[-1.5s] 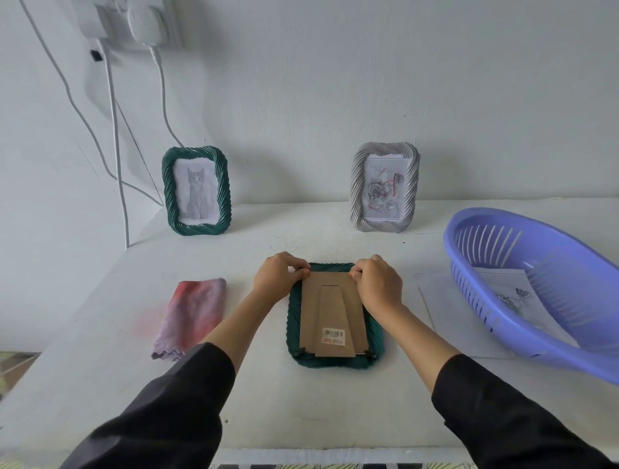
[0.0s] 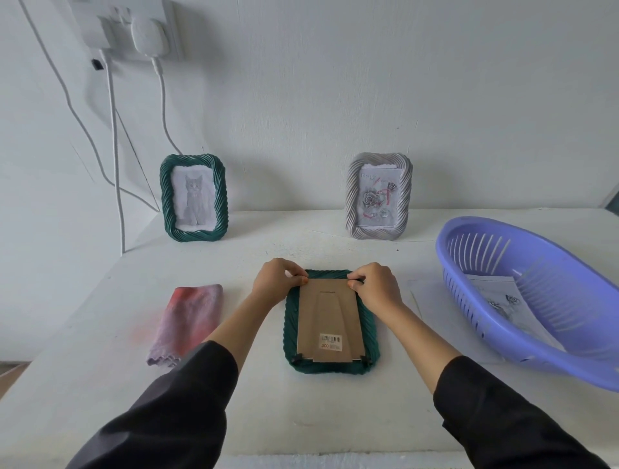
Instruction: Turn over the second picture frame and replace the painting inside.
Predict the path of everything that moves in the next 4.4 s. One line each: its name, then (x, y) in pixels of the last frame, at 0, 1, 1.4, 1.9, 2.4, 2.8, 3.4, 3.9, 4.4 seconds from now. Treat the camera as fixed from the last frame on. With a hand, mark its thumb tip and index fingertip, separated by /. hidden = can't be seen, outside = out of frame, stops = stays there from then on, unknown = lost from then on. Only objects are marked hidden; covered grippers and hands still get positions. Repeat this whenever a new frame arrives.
green picture frame with leaf drawing: (331, 321) (339, 317) (334, 309) (307, 321) (315, 326) (312, 326) (308, 339) (314, 329) (314, 327)
pink and red cloth: (189, 323) (189, 323) (189, 323) (189, 323) (189, 323) (191, 317) (304, 308) (325, 289) (332, 305)
left hand: (306, 276)/(307, 276) (294, 293)/(295, 289) (310, 243)/(314, 241) (274, 301)/(269, 276) (283, 309)/(283, 285) (230, 314)/(181, 295) (300, 250)/(305, 260) (280, 301)/(279, 279) (277, 301)/(280, 279)
right hand: (353, 279)/(349, 274) (379, 311)/(371, 291) (329, 268)/(326, 253) (340, 307)/(346, 287) (347, 311)/(353, 286) (348, 311)/(354, 287) (300, 278)/(292, 277) (321, 295)/(303, 271) (342, 310)/(310, 294)

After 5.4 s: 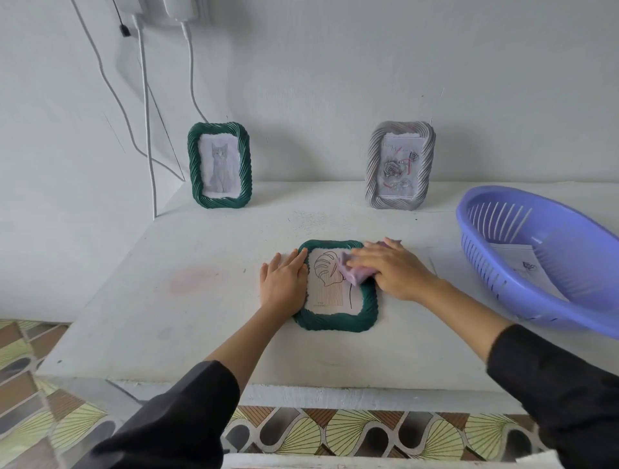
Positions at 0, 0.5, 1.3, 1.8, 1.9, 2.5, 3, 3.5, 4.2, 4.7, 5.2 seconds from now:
green picture frame with leaf drawing: (335, 285) (335, 286) (340, 292) (336, 284) (335, 285) (336, 284) (339, 277) (310, 169) stops
pink and red cloth: (362, 267) (361, 266) (374, 254) (268, 264) (251, 271) stops
left hand: (301, 263)/(304, 245) (301, 262)/(303, 244) (354, 228)/(326, 214) (288, 251)/(263, 226) (279, 265)/(250, 245) (309, 258)/(295, 255) (309, 275)/(304, 269) (288, 172)/(287, 158) (292, 165)/(289, 155) (290, 183)/(284, 162) (286, 184)/(281, 162)
right hand: (378, 266)/(344, 257) (377, 265)/(343, 256) (375, 238)/(366, 230) (369, 247)/(362, 248) (369, 264)/(366, 257) (359, 277)/(376, 259) (362, 268)/(364, 259) (330, 183)/(336, 173) (327, 173)/(331, 166) (328, 189)/(332, 174) (324, 192)/(330, 176)

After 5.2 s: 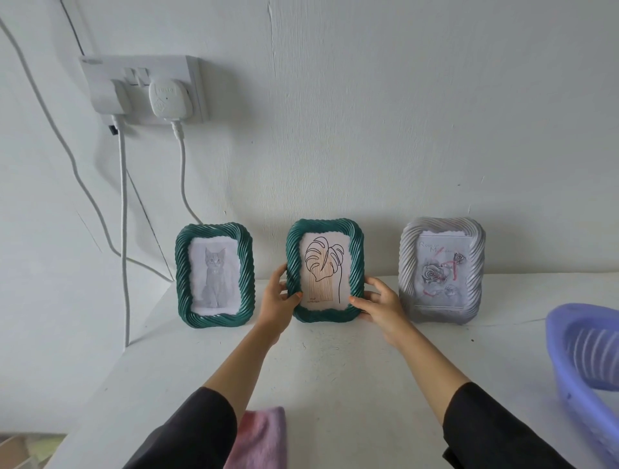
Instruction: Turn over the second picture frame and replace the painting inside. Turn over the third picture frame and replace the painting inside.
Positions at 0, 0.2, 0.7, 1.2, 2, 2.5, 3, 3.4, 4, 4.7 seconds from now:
gray picture frame: (441, 270) (441, 270) (441, 270) (441, 270) (437, 270) (434, 271) (429, 298) (449, 362) (409, 427) (416, 449)
brown cardboard frame backing: hidden hidden hidden hidden hidden hidden hidden hidden (421, 441) (428, 460)
paper with flower drawing: (441, 271) (441, 271) (441, 271) (441, 271) (438, 271) (435, 272) (431, 298) (447, 365) hidden hidden
left hand: (299, 294)/(291, 264) (297, 296)/(290, 267) (296, 297)/(288, 268) (295, 296)/(288, 268) (398, 295)/(404, 255) (400, 295)/(409, 251) (399, 326)/(394, 275) (430, 354)/(397, 322) (368, 395)/(360, 364) (379, 386)/(378, 370)
right hand: (348, 302)/(352, 279) (347, 302)/(352, 281) (348, 302)/(351, 281) (347, 304)/(351, 284) (468, 293)/(487, 263) (468, 303)/(482, 268) (478, 334)/(487, 296) (510, 394)/(497, 338) (486, 430)/(466, 408) (463, 406)/(446, 393)

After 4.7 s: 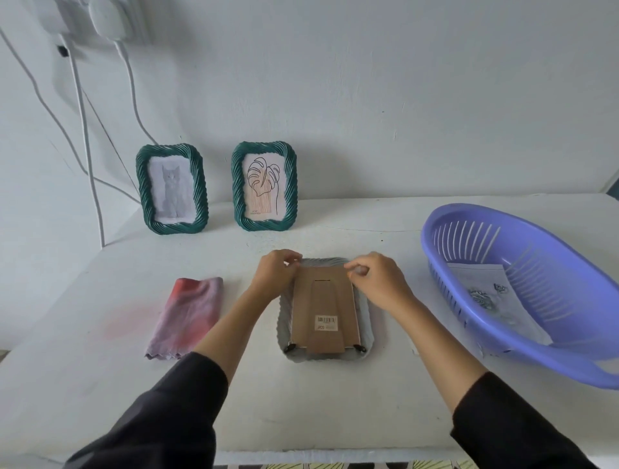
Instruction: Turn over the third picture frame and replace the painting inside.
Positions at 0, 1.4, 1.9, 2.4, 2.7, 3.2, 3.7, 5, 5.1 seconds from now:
brown cardboard frame backing: (325, 308) (326, 307) (325, 311) (325, 311) (328, 309) (328, 307) (331, 300) (260, 301) (252, 305)
left hand: (296, 263)/(299, 256) (303, 324)/(301, 319) (297, 365)/(301, 346) (303, 349)/(305, 336) (293, 299)/(294, 298) (294, 300)/(296, 297) (305, 290)/(305, 284) (248, 305)/(259, 287) (276, 293)/(282, 285)
right hand: (350, 270)/(343, 265) (354, 338)/(356, 327) (346, 366)/(357, 353) (346, 368)/(352, 363) (344, 301)/(343, 283) (344, 310)/(348, 289) stops

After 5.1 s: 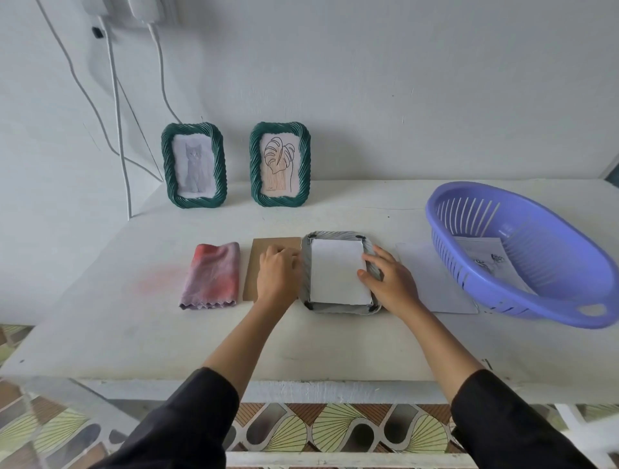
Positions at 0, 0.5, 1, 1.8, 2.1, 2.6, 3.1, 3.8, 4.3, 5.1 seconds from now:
paper with flower drawing: (339, 272) (336, 271) (329, 254) (440, 275) (435, 280) stops
paper with gray rose sketch: (487, 263) (487, 263) (487, 263) (487, 263) (487, 263) (486, 264) (512, 256) (354, 257) (342, 269) (343, 264)
left hand: (293, 257)/(298, 252) (316, 266)/(307, 260) (295, 242)/(298, 232) (406, 270)/(402, 255) (417, 252)/(396, 243) (458, 235)/(446, 218) (454, 232)/(447, 217) (329, 245)/(334, 256) (323, 267)/(308, 246) (322, 265)/(313, 248)
right hand: (358, 273)/(360, 257) (359, 273)/(360, 256) (434, 243)/(449, 218) (451, 249)/(469, 259) (445, 249)/(458, 261) (503, 287)/(517, 274) (552, 251)/(549, 244) (375, 244)/(383, 231) (358, 259)/(365, 252) (359, 267)/(359, 254)

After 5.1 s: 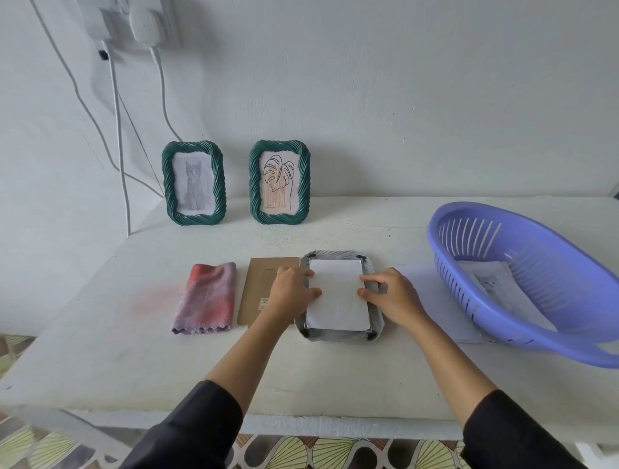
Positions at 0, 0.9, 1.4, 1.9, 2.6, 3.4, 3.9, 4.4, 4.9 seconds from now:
brown cardboard frame backing: (265, 289) (271, 291) (281, 254) (339, 289) (339, 291) stops
paper with gray rose sketch: (338, 294) (342, 296) (341, 311) (341, 311) (341, 311) hidden hidden hidden hidden
left hand: (320, 287)/(311, 269) (281, 288)/(253, 266) (283, 241)/(262, 214) (344, 285)/(322, 268) (339, 286)/(321, 269) (337, 287)/(321, 275) (337, 291)/(320, 287) stops
right hand: (358, 290)/(358, 275) (359, 289)/(358, 276) (357, 269)/(359, 252) (365, 289)/(360, 276) (359, 290)/(361, 277) (364, 287)/(361, 280) (369, 278)/(367, 271) (370, 277)/(367, 271) (363, 280)/(366, 272)

